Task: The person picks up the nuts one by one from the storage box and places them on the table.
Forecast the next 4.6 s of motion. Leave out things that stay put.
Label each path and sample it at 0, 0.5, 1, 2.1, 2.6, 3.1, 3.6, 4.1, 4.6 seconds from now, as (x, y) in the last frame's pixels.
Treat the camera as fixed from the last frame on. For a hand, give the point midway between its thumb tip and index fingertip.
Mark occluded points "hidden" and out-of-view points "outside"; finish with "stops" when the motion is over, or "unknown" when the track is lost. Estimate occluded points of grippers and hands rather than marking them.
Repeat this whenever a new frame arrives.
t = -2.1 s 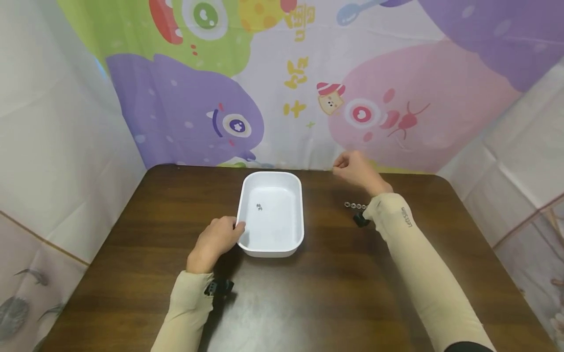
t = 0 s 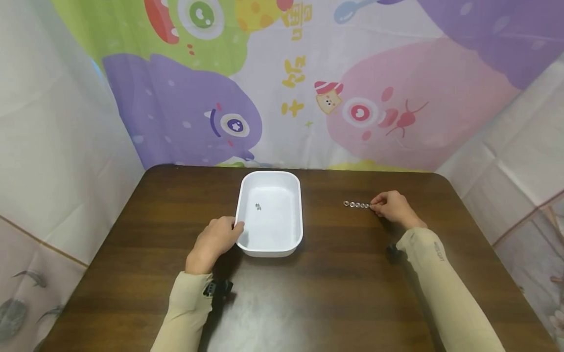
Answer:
right hand: (364, 206) (364, 206) (364, 206) (345, 190) (322, 176) (294, 172) (274, 173) (265, 179) (260, 193)

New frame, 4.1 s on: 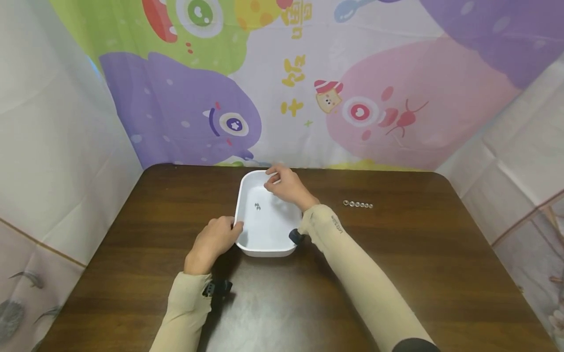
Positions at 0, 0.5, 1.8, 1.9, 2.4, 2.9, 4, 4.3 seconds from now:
small silver hex nut: (259, 208) (259, 208) (260, 208) (259, 208) (259, 208) (259, 203) (314, 184) (321, 196)
right hand: (264, 179) (260, 193) (261, 208) (260, 208) (261, 209) (260, 200) (313, 186) (319, 197)

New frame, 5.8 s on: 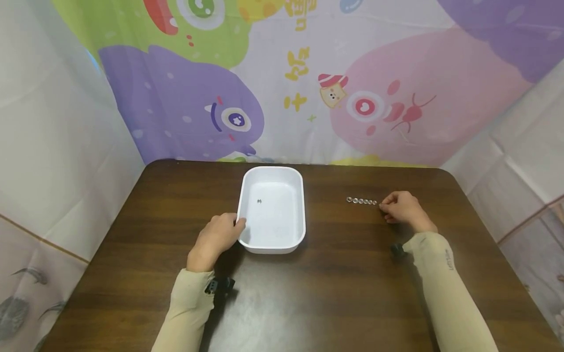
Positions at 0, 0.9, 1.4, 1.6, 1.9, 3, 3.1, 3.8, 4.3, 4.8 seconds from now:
right hand: (373, 205) (370, 204) (371, 202) (373, 198) (371, 190) (328, 169) (322, 168) (293, 166) (274, 172) (264, 176)

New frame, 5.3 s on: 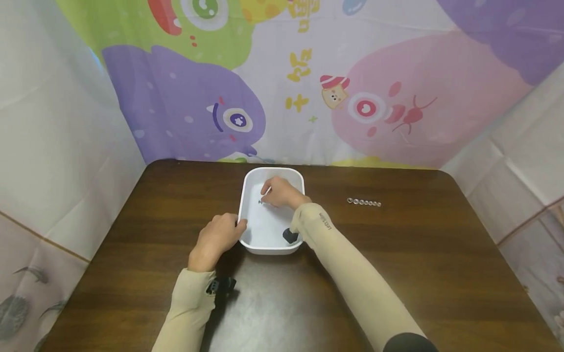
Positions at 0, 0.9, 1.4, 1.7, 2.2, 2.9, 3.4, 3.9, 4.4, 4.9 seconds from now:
small silver hex nut: (260, 201) (260, 203) (260, 202) (260, 194) (273, 184) (330, 171) (356, 178) (373, 185) (381, 192) (384, 202)
right hand: (261, 197) (260, 203) (261, 200) (261, 193) (274, 185) (327, 173) (351, 178) (367, 184) (375, 192) (378, 201)

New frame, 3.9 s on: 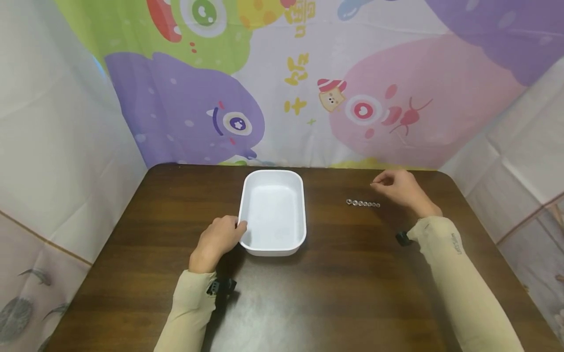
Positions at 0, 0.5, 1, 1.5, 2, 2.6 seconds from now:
small silver hex nut: (371, 186) (380, 193) (383, 203) stops
right hand: (366, 185) (374, 193) (376, 202) (376, 205) stops

